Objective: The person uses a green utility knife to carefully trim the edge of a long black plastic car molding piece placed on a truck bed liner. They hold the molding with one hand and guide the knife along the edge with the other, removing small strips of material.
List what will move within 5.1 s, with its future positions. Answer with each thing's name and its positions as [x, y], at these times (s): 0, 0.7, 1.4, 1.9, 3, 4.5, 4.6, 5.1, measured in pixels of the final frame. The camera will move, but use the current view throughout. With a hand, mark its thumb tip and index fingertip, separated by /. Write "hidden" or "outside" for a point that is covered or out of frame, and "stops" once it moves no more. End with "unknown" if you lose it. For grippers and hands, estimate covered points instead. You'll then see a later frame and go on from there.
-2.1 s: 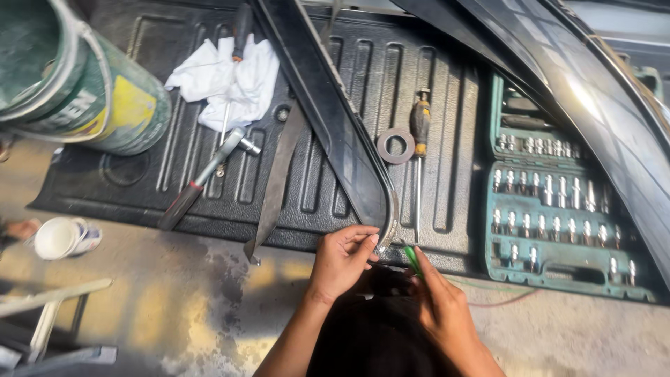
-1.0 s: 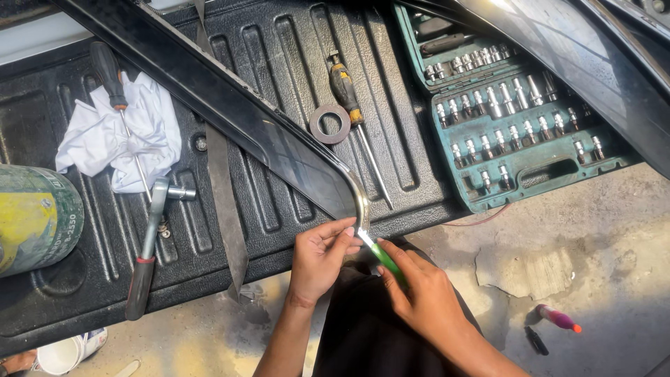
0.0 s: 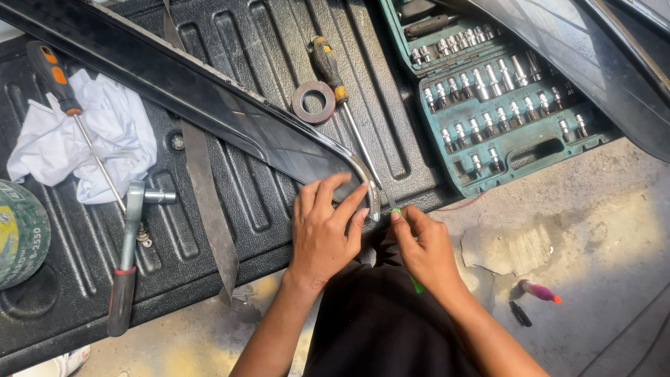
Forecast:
green utility knife: [405, 243] [412, 227] [396, 194] [390, 199] [393, 200] [399, 205] [400, 207] [399, 216]
long black plastic car molding with chrome edge: [180, 88] [179, 88] [188, 84] [201, 95] [200, 92] [215, 102] stops
left hand: [364, 211]/[366, 186] [368, 211]/[361, 181] [364, 229]/[334, 174] [346, 215]/[336, 185] [334, 211]/[326, 183] [319, 213]/[327, 180] stops
right hand: [393, 213]/[401, 230] [398, 208]/[404, 230] [371, 182]/[383, 186] [365, 194]/[369, 178] [361, 200]/[381, 198] [369, 210]/[392, 207] [369, 211]/[390, 209] [371, 215]/[389, 216]

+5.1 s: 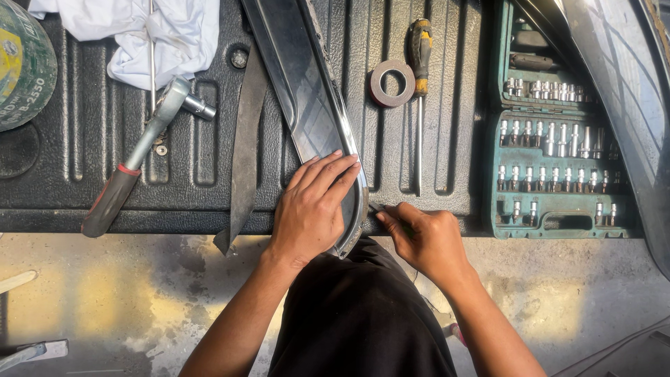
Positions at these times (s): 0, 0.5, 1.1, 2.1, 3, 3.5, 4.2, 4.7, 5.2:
green utility knife: [407, 228] [408, 232] [406, 239] [409, 215] [417, 198] [421, 187] [425, 180] [419, 196] [424, 209]
long black plastic car molding with chrome edge: [284, 38] [285, 39] [288, 45] [285, 41] [287, 42] [291, 46] [292, 50] [289, 43] [278, 32]
left hand: [333, 193]/[355, 164] [333, 192]/[356, 165] [335, 192]/[358, 168] [338, 190]/[356, 163] [347, 193]/[357, 166] [346, 195]/[359, 171] [349, 192]/[360, 173] [352, 188]/[361, 169] [364, 196]/[366, 186]
right hand: [381, 216]/[396, 224] [380, 220]/[394, 228] [379, 228]/[397, 239] [387, 203]/[394, 205] [388, 191]/[392, 186] [387, 184]/[389, 177] [390, 185]/[389, 177] [386, 208]/[381, 200] [396, 206]/[399, 202]

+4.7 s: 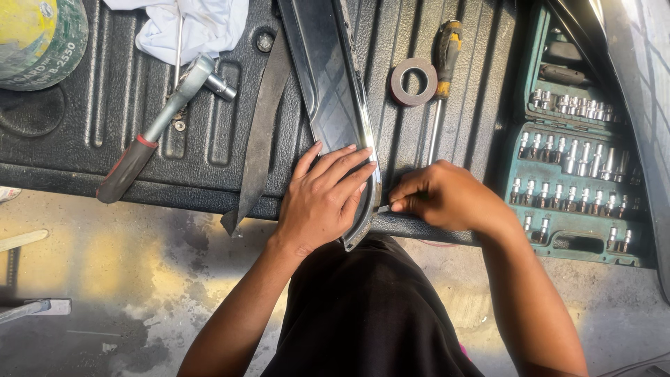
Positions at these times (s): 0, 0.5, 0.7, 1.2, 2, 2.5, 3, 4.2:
green utility knife: [428, 199] [431, 213] [431, 222] [416, 238] [393, 215] [408, 236] [393, 235] [426, 259]
long black plastic car molding with chrome edge: [315, 31] [306, 19] [304, 18] [289, 4] [289, 1] [287, 9] [294, 21] [288, 15]
left hand: [362, 184]/[373, 166] [372, 193]/[376, 183] [369, 193]/[369, 185] [358, 181]/[354, 179] [345, 173]/[340, 170] [301, 290]/[294, 276] [349, 189]/[354, 162] [376, 186]/[384, 157]
right hand: [394, 208]/[390, 199] [404, 206]/[407, 203] [406, 211]/[409, 207] [391, 220]/[392, 216] [375, 197]/[380, 199] [391, 220]/[393, 217] [372, 236]/[389, 215] [413, 254]/[449, 241]

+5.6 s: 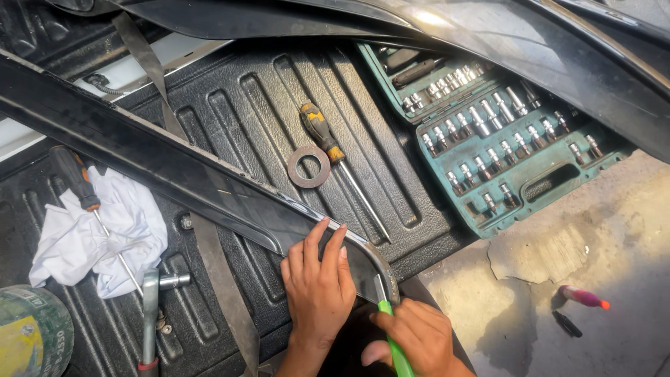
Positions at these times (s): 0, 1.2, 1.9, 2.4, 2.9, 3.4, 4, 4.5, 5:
green utility knife: [396, 341] [383, 330] [384, 320] [391, 312] [397, 305] [395, 305] [397, 306] [401, 303] [394, 299]
long black plastic car molding with chrome edge: [170, 165] [179, 167] [184, 171] [178, 163] [182, 162] [182, 166] [186, 167] [187, 168] [181, 164]
left hand: [342, 251]/[340, 227] [345, 249]/[346, 226] [346, 250]/[348, 227] [352, 252]/[354, 225] [359, 251]/[357, 222] [359, 250]/[355, 223] [361, 251]/[356, 222] [363, 251]/[357, 223] [361, 240]/[354, 212]
right hand: [356, 357]/[375, 314] [363, 296]/[367, 285] [364, 282]/[372, 288] [373, 273]/[380, 282] [381, 265]/[388, 281] [380, 263]/[387, 282] [382, 265]/[388, 280] [385, 264]/[392, 281] [377, 257]/[383, 273]

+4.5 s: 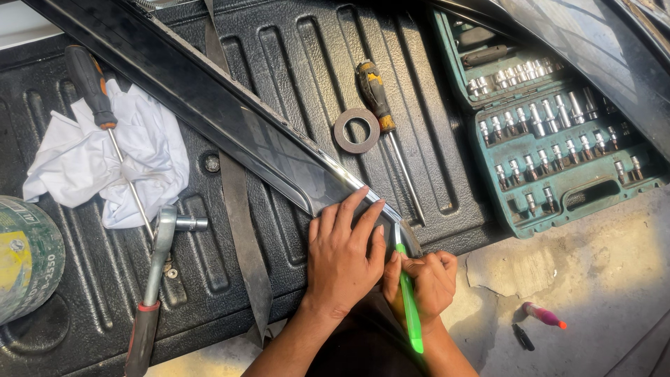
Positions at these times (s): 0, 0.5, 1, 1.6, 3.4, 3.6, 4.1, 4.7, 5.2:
green utility knife: [408, 290] [407, 284] [406, 286] [406, 286] hidden [437, 211] [414, 239] stops
long black plastic car molding with chrome edge: [209, 109] [206, 103] [214, 104] [213, 102] [226, 98] [224, 105] [228, 126] [233, 129] [234, 128]
left hand: [379, 232]/[378, 203] [385, 219]/[382, 190] [377, 230]/[376, 201] [378, 228]/[376, 199] [366, 214]/[350, 194] [379, 230]/[350, 206] [357, 242]/[336, 214] [350, 230]/[338, 213] [356, 225]/[341, 209]
right hand: [398, 249]/[403, 267] [395, 240]/[400, 256] [396, 246]/[402, 262] [397, 245]/[403, 261] [345, 155]/[350, 120] [454, 244]/[407, 190] [418, 254]/[397, 226] [414, 251]/[395, 226] [414, 250]/[391, 227]

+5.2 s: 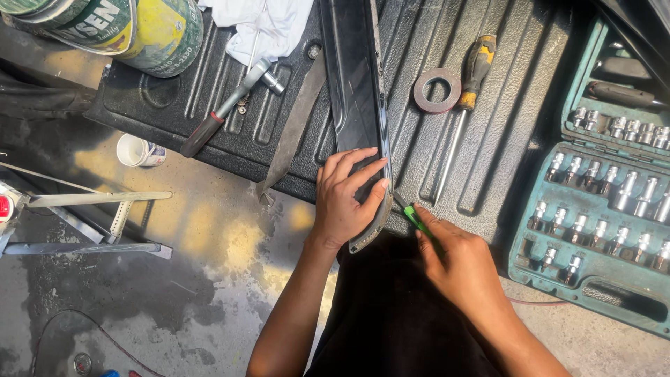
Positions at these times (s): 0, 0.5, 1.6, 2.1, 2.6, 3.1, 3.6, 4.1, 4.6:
green utility knife: [421, 226] [420, 226] [420, 232] [423, 234] [413, 241] [412, 244] [415, 245] [415, 229] [414, 230]
left hand: [387, 182]/[386, 162] [388, 181]/[387, 164] [389, 182]/[387, 166] [388, 183]/[388, 167] [384, 182]/[384, 169] [394, 202]/[383, 171] [386, 201]/[383, 170] stops
right hand: [418, 236]/[414, 205] [419, 237]/[415, 208] [424, 245]/[416, 216] [419, 241]/[411, 215] [415, 258]/[402, 219] [410, 258]/[399, 220] [414, 256]/[410, 220] [407, 228]/[411, 221] [407, 231]/[411, 228]

